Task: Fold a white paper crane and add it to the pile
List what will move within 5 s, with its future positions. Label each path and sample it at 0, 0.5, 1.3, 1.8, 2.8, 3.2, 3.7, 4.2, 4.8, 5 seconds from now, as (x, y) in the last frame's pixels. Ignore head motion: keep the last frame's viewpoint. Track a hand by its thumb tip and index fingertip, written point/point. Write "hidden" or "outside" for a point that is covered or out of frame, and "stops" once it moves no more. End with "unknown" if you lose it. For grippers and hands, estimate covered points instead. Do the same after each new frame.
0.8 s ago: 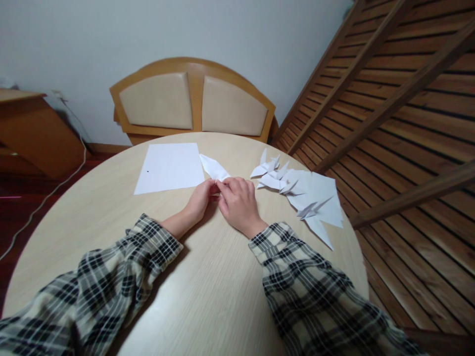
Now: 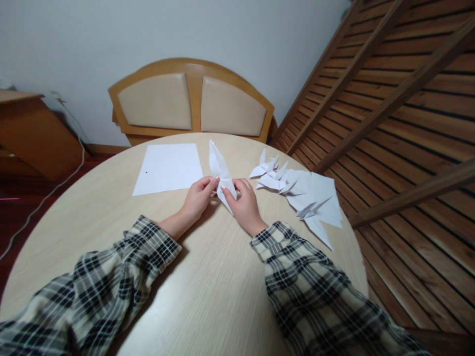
left hand: (220, 179)/(220, 188) (222, 185)/(222, 185) (219, 179)/(222, 180) (223, 182)/(227, 181) (224, 186)/(225, 185) (225, 187)/(225, 186) (219, 189)/(220, 185) (224, 188)/(226, 184) stops

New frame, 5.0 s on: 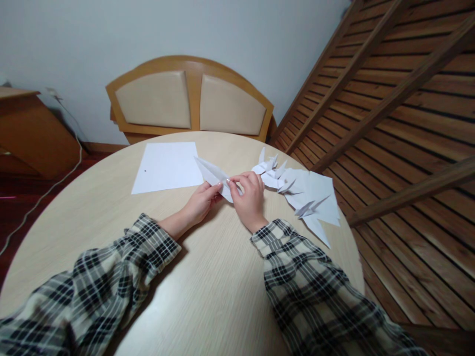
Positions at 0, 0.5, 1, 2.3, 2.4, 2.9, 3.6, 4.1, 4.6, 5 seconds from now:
partly folded white paper crane: (217, 177) (219, 183) (230, 203) (231, 201) (232, 201) (233, 200) (234, 200) (235, 200) (224, 184) (225, 183)
left hand: (224, 184)/(226, 183) (226, 186)/(225, 184) (237, 203)/(236, 188) (232, 197)/(222, 207) (234, 199)/(226, 207) (236, 207)/(228, 216) (237, 209)/(231, 218) (238, 208)/(231, 218) (230, 189)/(231, 197) (227, 182)/(226, 198)
right hand: (230, 181)/(230, 183) (227, 183)/(231, 187) (229, 180)/(231, 191) (227, 184)/(226, 188) (228, 183)/(226, 187) (235, 175)/(231, 180) (251, 164)/(248, 185) (255, 162)/(254, 183) (229, 177)/(229, 192) (229, 179)/(233, 192)

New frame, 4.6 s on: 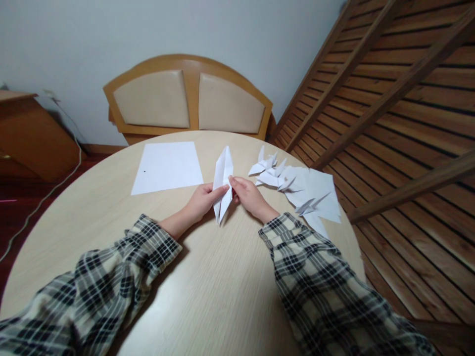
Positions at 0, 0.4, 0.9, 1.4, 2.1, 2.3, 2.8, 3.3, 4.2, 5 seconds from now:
partly folded white paper crane: (223, 183) (224, 183) (224, 184) (222, 181) (219, 176) (217, 175) (213, 174) (211, 174) (208, 171) (204, 171)
left hand: (230, 188)/(231, 196) (226, 182)/(226, 197) (224, 181)/(220, 198) (222, 179)/(218, 195) (222, 180)/(220, 189) (222, 181)/(218, 189) (218, 177)/(219, 183) (215, 175)/(219, 179) (217, 175)/(220, 184) (209, 171)/(214, 177)
right hand: (228, 176)/(229, 191) (228, 178)/(233, 191) (226, 179)/(233, 193) (224, 181)/(226, 193) (224, 181)/(229, 195) (223, 183)/(231, 201) (219, 190)/(227, 203) (216, 194)/(222, 201) (215, 192)/(216, 199) (233, 172)/(226, 186)

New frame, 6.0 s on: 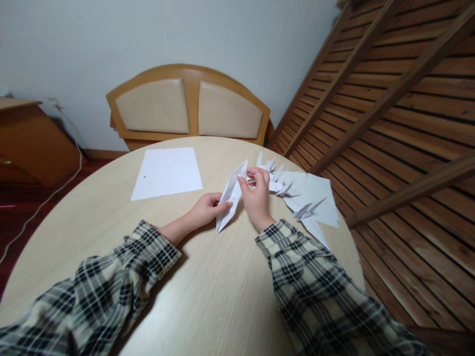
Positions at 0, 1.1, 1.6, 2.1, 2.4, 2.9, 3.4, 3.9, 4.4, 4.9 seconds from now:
partly folded white paper crane: (232, 196) (220, 185) (225, 190) (223, 188) (220, 187) (220, 183) (220, 182) (218, 185) (218, 187) (225, 187)
left hand: (232, 205)/(227, 211) (226, 191)/(223, 201) (230, 198)/(227, 205) (223, 192)/(221, 200) (224, 194)/(224, 193) (222, 189)/(225, 189) (216, 187)/(222, 188) (218, 184)/(219, 190) (216, 184)/(218, 191) (222, 190)/(219, 200)
right hand: (241, 177)/(244, 173) (231, 190)/(224, 189) (228, 185)/(227, 175) (228, 190)/(222, 189) (229, 196)/(218, 195) (228, 196)/(219, 196) (228, 196)/(218, 196) (228, 198)/(217, 194) (231, 194)/(221, 182) (227, 183)/(232, 197)

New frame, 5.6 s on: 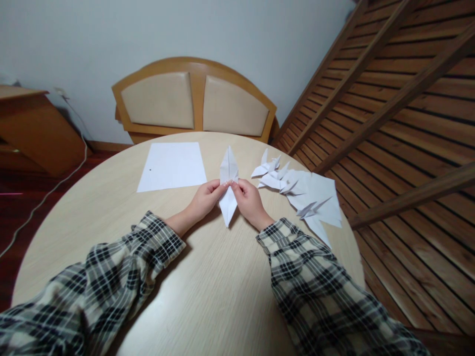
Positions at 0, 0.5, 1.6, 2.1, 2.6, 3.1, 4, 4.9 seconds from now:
partly folded white paper crane: (229, 185) (224, 183) (219, 178) (229, 174) (227, 175) (219, 171) (232, 186) (233, 185)
left hand: (230, 185)/(229, 194) (225, 183)/(222, 192) (223, 178)/(220, 185) (228, 183)/(223, 194) (227, 185)/(221, 180) (225, 182)/(224, 182) (235, 191)/(236, 193) (230, 187)/(233, 192)
right hand: (231, 183)/(231, 192) (230, 182)/(232, 194) (226, 187)/(229, 198) (234, 180)/(238, 193) (232, 186)/(234, 193) (220, 196)/(222, 192) (230, 184)/(228, 183) (233, 183)/(231, 183)

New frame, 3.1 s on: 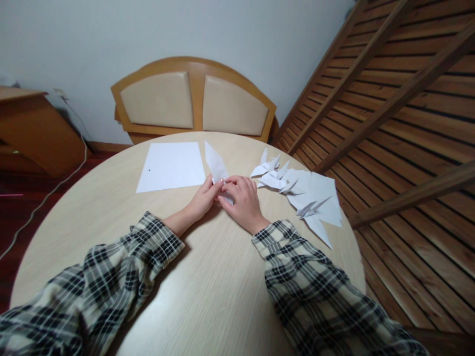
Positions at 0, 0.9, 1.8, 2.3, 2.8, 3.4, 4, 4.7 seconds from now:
partly folded white paper crane: (218, 171) (231, 186) (232, 185) (224, 198) (223, 194) (222, 192) (228, 195) (226, 203)
left hand: (224, 182)/(223, 182) (234, 191)/(235, 193) (229, 187)/(233, 192) (225, 186)/(228, 190) (223, 185)/(225, 186) (226, 183)/(229, 186) (231, 189)/(233, 195) (229, 187)/(228, 195)
right hand: (219, 196)/(221, 192) (229, 184)/(227, 183) (232, 183)/(230, 183) (233, 190)/(220, 184) (231, 193)/(217, 183) (227, 200)/(220, 178) (235, 180)/(238, 191) (230, 186)/(234, 195)

